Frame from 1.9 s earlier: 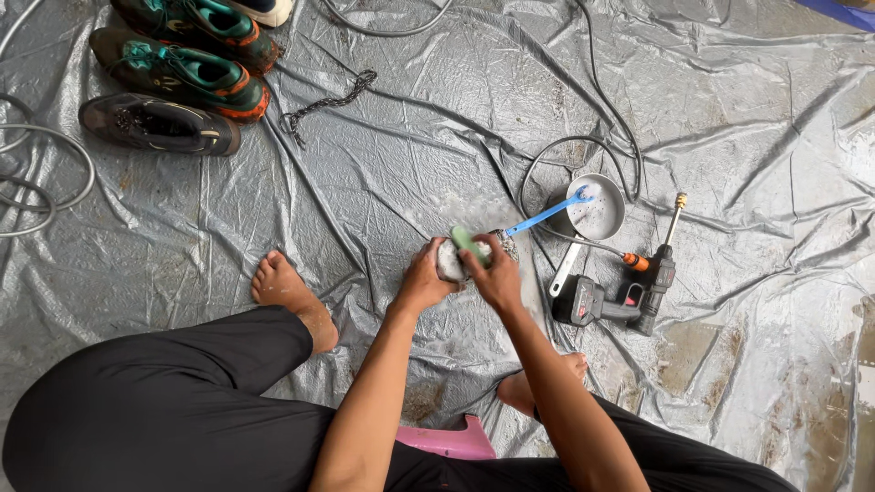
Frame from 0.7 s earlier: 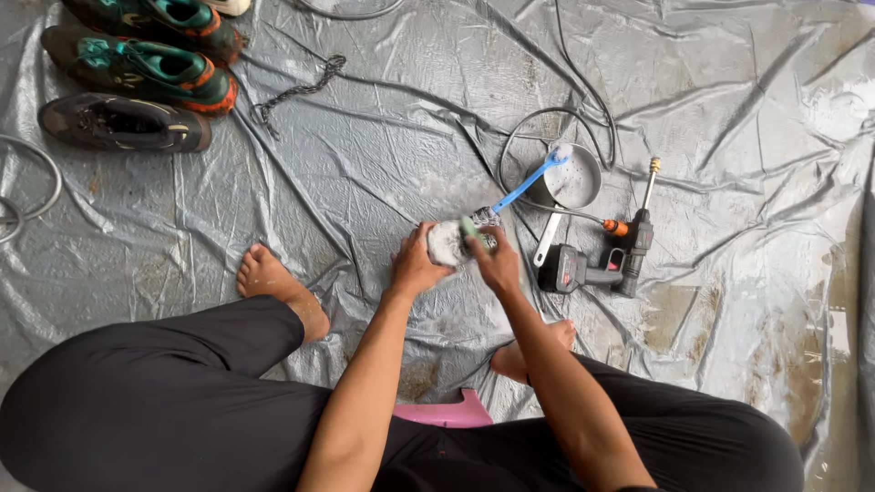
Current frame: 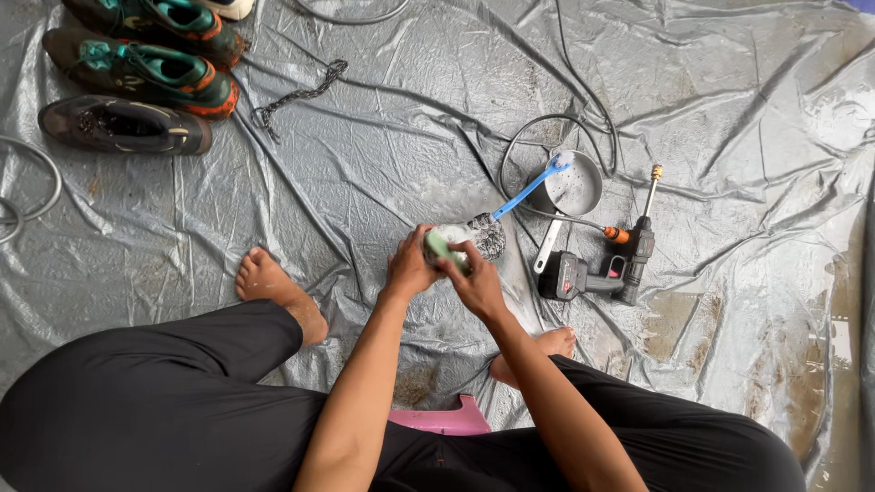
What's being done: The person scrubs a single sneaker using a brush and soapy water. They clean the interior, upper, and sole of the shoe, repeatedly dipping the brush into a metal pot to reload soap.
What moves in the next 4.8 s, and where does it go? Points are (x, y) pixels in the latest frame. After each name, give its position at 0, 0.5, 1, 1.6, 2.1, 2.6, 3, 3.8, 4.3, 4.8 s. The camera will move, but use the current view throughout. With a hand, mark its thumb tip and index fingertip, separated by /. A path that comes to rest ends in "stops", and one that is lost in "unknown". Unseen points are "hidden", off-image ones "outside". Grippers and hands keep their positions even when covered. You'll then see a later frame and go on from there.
green scrub brush: (442, 249) (462, 234) (442, 251) (441, 217) (448, 220) (462, 247) (460, 242) (459, 252) (469, 263) (460, 245)
right hand: (438, 270)/(446, 259) (453, 248)/(463, 239) (439, 273)/(446, 261) (436, 229)/(444, 223) (445, 238)/(449, 227) (462, 265)/(466, 253) (457, 262)/(462, 249) (457, 269)/(465, 260) (461, 278)/(470, 272) (451, 259)/(461, 254)

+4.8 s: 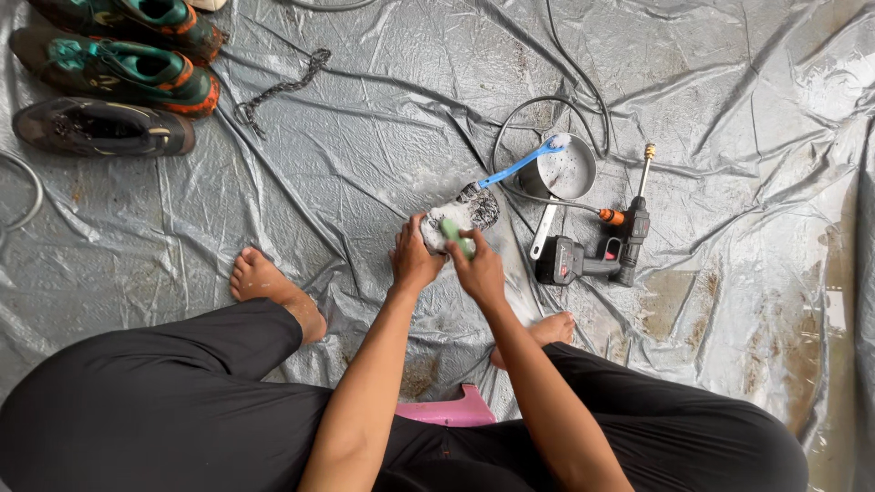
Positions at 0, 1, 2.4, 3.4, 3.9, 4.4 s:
green scrub brush: (455, 235) (462, 218) (471, 220) (479, 231) (462, 225) (481, 246)
left hand: (450, 261)/(429, 222) (450, 267)/(429, 224) (449, 275)/(436, 231) (458, 275)/(439, 230) (452, 273)/(431, 230) (459, 281)/(439, 224)
right hand: (447, 250)/(457, 244) (450, 237)/(459, 232) (456, 237)/(469, 232) (470, 241)/(480, 236) (456, 244)/(461, 234) (477, 266)/(479, 253)

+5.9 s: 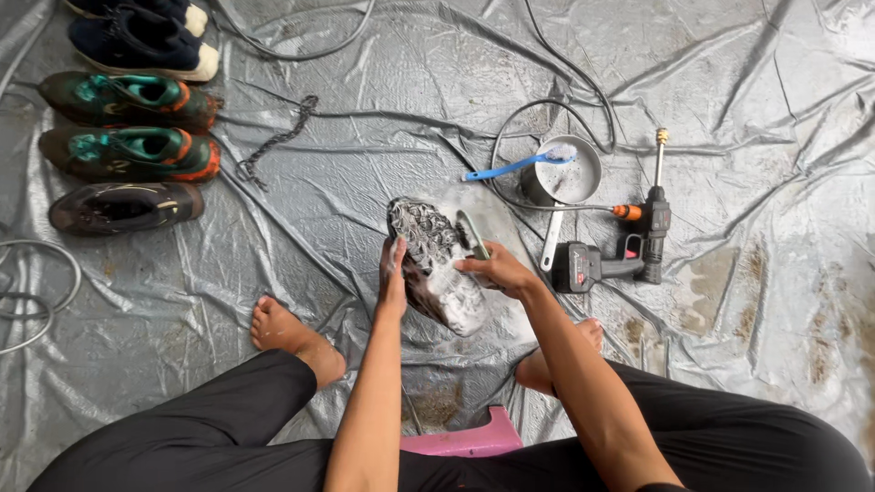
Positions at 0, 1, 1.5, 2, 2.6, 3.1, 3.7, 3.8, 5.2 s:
soapy dark sneaker: (435, 265) (428, 294) (442, 303) (437, 260) (456, 291) (455, 292) (463, 295) (460, 296) (451, 290)
green scrub brush: (473, 236) (499, 225) (468, 294) (470, 250) (457, 267) (471, 274) (443, 278) (467, 276) (475, 274)
left hand: (406, 239)/(393, 242) (391, 248)/(374, 280) (434, 272)/(425, 281) (413, 249)/(395, 260) (428, 277)/(468, 289) (429, 301)/(463, 301) (454, 300)/(477, 298) (450, 300)/(472, 299) (432, 301)/(456, 300)
right hand: (455, 272)/(473, 272) (496, 244)/(504, 238) (468, 299)/(471, 296) (480, 270)/(475, 256) (448, 278)/(460, 263) (455, 280)/(468, 272) (438, 276)/(467, 278) (458, 268)/(486, 273) (470, 268)/(498, 274)

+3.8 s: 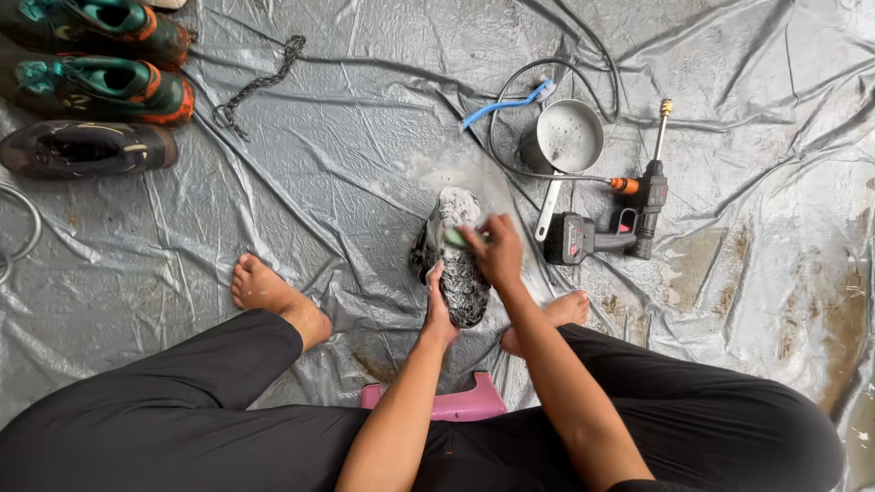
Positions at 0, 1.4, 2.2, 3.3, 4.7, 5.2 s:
soapy dark sneaker: (453, 258) (443, 252) (435, 245) (435, 243) (437, 234) (437, 233)
green scrub brush: (461, 238) (469, 236) (442, 241) (456, 203) (436, 256) (468, 241)
left hand: (442, 262)/(464, 263) (424, 262)/(447, 263) (413, 247)/(445, 253) (419, 242)/(451, 252) (426, 238)/(461, 238) (416, 227)/(443, 235)
right hand: (453, 229)/(481, 236) (465, 230)/(492, 238) (433, 235)/(465, 237) (471, 186)/(483, 206) (454, 237)/(461, 256) (486, 229)/(492, 245)

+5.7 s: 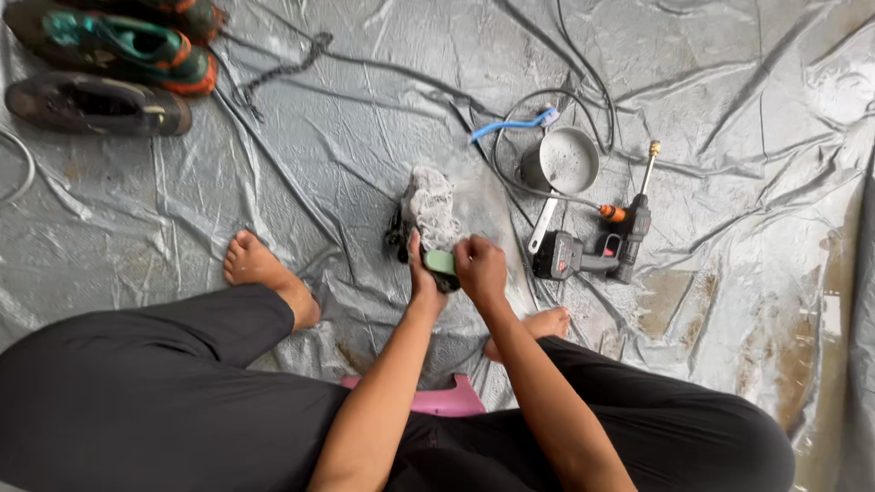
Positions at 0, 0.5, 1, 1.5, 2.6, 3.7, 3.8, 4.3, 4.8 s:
soapy dark sneaker: (429, 225) (427, 225) (431, 222) (436, 225) (446, 228) (447, 237) stops
green scrub brush: (440, 261) (465, 259) (442, 268) (486, 255) (442, 254) (462, 242) (480, 245) (451, 233) (477, 242)
left hand: (414, 228)/(446, 230) (410, 232)/(439, 234) (410, 214)/(446, 219) (416, 217)/(451, 226) (443, 226)/(466, 235) (451, 239)/(467, 244) (443, 235)/(453, 240) (453, 235)/(463, 240) (446, 234)/(454, 243)
right hand: (463, 250)/(466, 264) (486, 250)/(488, 264) (462, 251)/(465, 265) (507, 247)/(508, 262) (493, 245)/(495, 259) (482, 232)/(482, 249) (500, 241)/(499, 258) (469, 225)/(470, 240) (494, 238)/(495, 252)

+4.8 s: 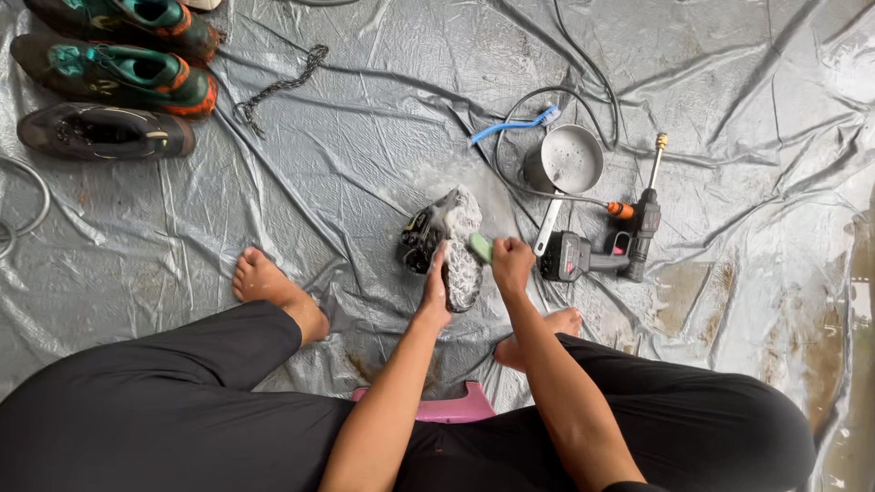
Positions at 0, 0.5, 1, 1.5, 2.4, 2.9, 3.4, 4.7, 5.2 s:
soapy dark sneaker: (447, 245) (448, 243) (446, 242) (444, 231) (429, 227) (443, 230) (445, 237) (452, 243) (449, 246)
green scrub brush: (481, 247) (464, 233) (472, 249) (469, 260) (453, 265) (472, 250) (470, 242) (467, 238) (462, 240)
left hand: (448, 243)/(458, 250) (447, 246)/(454, 250) (444, 235)/(463, 241) (428, 230)/(456, 233) (417, 229)/(439, 229) (429, 228)/(454, 232) (424, 238)/(450, 239) (435, 243)/(459, 249) (445, 246)/(460, 259)
right hand: (499, 243)/(500, 257) (479, 226)/(481, 242) (489, 242)/(490, 258) (487, 250)/(492, 265) (474, 250)/(476, 263) (487, 241)/(488, 255) (490, 236)/(492, 249) (480, 230)/(482, 244) (472, 234)/(475, 248)

